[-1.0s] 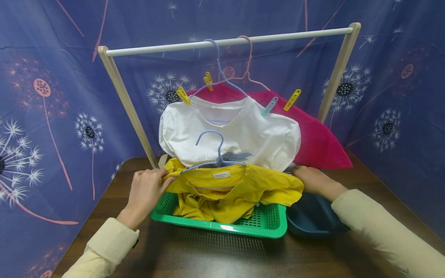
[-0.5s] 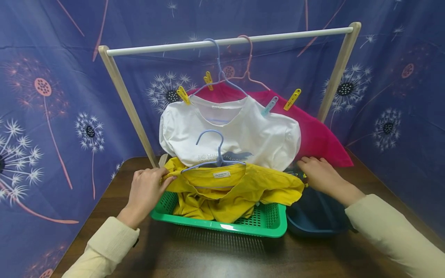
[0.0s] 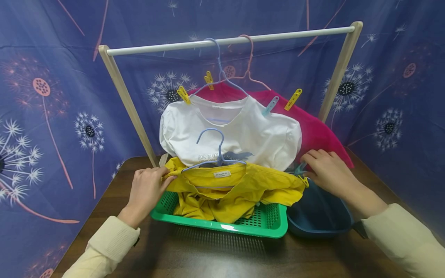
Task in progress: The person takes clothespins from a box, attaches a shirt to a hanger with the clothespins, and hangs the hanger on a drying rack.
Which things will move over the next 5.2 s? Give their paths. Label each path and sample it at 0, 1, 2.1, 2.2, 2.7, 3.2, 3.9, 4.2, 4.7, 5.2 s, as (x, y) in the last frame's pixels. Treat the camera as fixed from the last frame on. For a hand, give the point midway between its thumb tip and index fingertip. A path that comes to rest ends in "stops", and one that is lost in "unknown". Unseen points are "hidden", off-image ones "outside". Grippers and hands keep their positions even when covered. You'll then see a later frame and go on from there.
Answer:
light blue clothespin: (300, 170) (283, 163) (270, 166) stops
right hand: (309, 171) (296, 163) (279, 166) (279, 165) (280, 164) (297, 160) (310, 176) (310, 179) stops

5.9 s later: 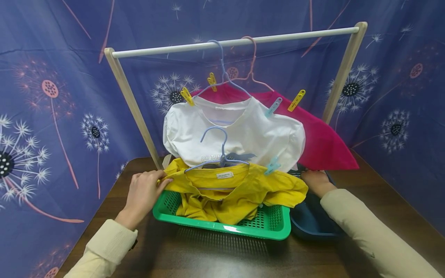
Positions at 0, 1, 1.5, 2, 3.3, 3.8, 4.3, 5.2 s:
blue wire hanger: (224, 158) (224, 158) (223, 158) (223, 157) (224, 154) (224, 152) (224, 150) (225, 138)
yellow clothespin: hidden hidden hidden hidden (305, 166) (293, 156) (265, 158) (212, 162)
right hand: (312, 185) (305, 185) (305, 190) (304, 189) (313, 171) (301, 158) (272, 162) (217, 164)

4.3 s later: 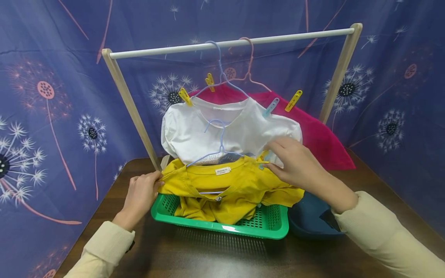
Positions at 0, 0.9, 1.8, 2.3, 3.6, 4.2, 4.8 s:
yellow T-shirt: (227, 192) (226, 193) (223, 194) (220, 197) (214, 200) (214, 200) (226, 195)
blue wire hanger: (222, 150) (223, 138) (223, 149) (223, 150) (223, 153) (222, 153) (223, 146)
yellow clothespin: (263, 158) (210, 162) (177, 163) hidden hidden hidden (177, 172)
right hand: (270, 161) (216, 164) (179, 163) (175, 161) (174, 166) (176, 166) (194, 163)

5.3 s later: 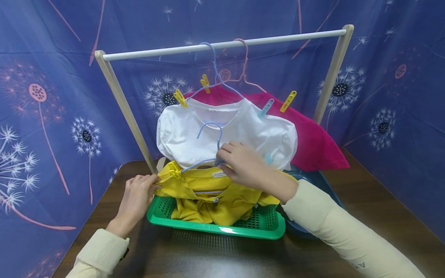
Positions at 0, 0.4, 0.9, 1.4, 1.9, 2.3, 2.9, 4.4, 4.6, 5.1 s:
yellow T-shirt: (224, 194) (224, 194) (224, 194) (225, 194) (224, 193) (223, 187) (217, 171) (204, 146) (204, 147) (204, 155)
blue wire hanger: (218, 151) (219, 155) (219, 156) (219, 156) (218, 155) (210, 142) (198, 113) (173, 70) (171, 72) (170, 84)
light blue clothespin: (268, 159) (268, 159) (268, 159) (268, 159) (267, 164) (264, 151) (257, 124) (224, 76) (222, 79) (220, 93)
yellow clothespin: (172, 175) (172, 175) (172, 175) (172, 175) (171, 173) (165, 160) (151, 131) (131, 94) (130, 97) (134, 106)
left hand: (162, 186) (162, 186) (162, 187) (162, 187) (160, 186) (153, 175) (139, 148) (118, 111) (118, 114) (122, 123)
right hand: (223, 164) (254, 155) (281, 164) (285, 179) (287, 178) (284, 164) (277, 137) (245, 84) (243, 88) (240, 102)

